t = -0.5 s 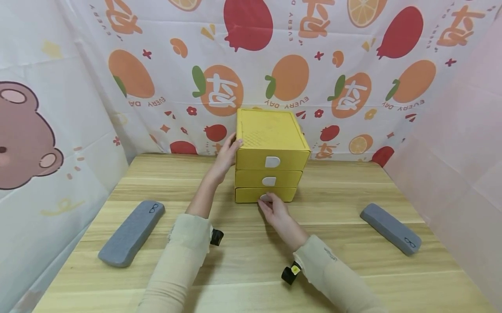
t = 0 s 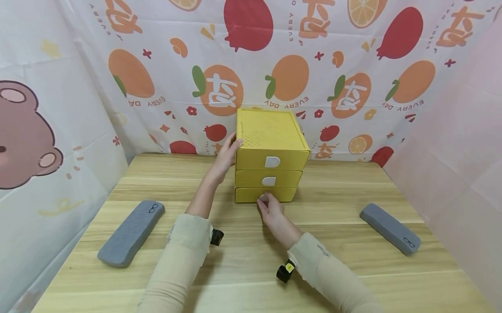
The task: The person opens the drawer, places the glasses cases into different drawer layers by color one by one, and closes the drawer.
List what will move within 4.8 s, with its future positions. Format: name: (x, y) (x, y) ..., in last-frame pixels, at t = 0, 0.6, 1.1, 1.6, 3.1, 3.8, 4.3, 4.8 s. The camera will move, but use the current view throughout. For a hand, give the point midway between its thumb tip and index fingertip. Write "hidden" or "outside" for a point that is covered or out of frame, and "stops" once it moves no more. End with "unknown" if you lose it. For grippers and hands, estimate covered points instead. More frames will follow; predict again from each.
yellow drawer: (265, 196) (266, 196) (267, 200) (267, 202) (268, 211) (270, 216) (271, 219) (269, 220)
right hand: (251, 194) (252, 197) (254, 203) (254, 208) (257, 227) (259, 235) (260, 241) (259, 245)

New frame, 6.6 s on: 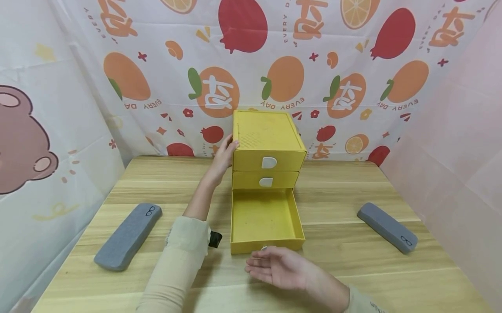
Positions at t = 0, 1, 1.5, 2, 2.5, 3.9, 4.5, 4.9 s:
gray glasses case: (387, 227) (387, 227) (387, 227) (387, 227) (386, 226) (386, 227) (383, 227) (376, 224)
right hand: (244, 255) (330, 187) (357, 206) (368, 219) (368, 220) (366, 219) (363, 220) (356, 218)

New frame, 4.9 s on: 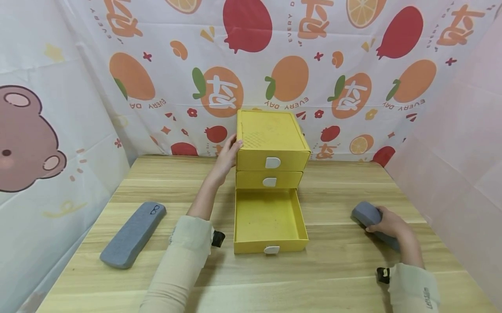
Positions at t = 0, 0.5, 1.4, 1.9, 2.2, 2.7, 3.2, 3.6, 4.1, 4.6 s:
gray glasses case: (380, 226) (369, 224) (345, 216) (334, 215) (325, 212) (308, 213) (291, 213) (280, 215) (271, 216) (270, 219)
right hand: (360, 219) (347, 217) (322, 210) (310, 210) (300, 210) (282, 212) (265, 214) (254, 217) (246, 219) (245, 221)

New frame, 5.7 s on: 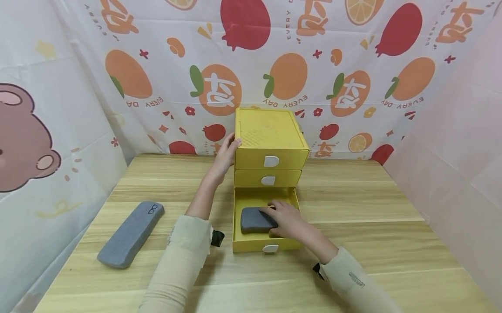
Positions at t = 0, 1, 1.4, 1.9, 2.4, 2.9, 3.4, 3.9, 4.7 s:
gray glasses case: (268, 219) (266, 206) (265, 202) stops
right hand: (250, 222) (252, 209) (251, 204) (257, 205) (256, 202) (289, 161) (292, 141) stops

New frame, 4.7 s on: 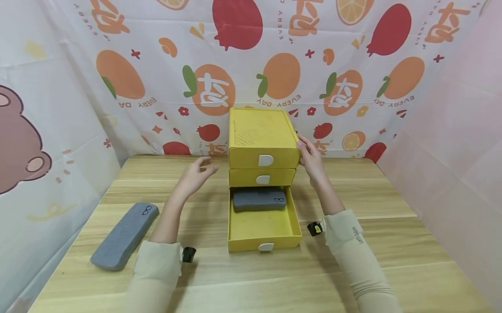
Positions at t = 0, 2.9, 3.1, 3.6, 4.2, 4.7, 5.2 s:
gray glasses case: (125, 236) hidden (152, 235) (168, 233) (187, 225) (208, 216) (235, 216)

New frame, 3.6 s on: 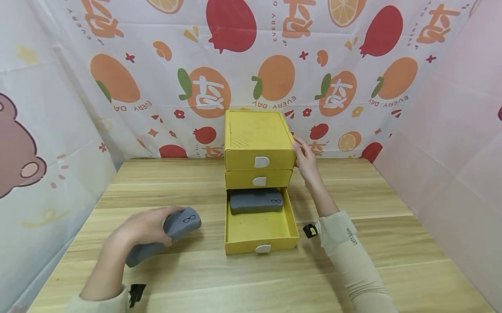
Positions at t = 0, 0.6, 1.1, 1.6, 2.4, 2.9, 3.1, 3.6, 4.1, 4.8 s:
gray glasses case: (164, 237) (182, 228) (204, 219) (231, 218) (256, 220) (261, 224) stops
left hand: (163, 228) (184, 220) (204, 213) (232, 215) (255, 219) (260, 224) stops

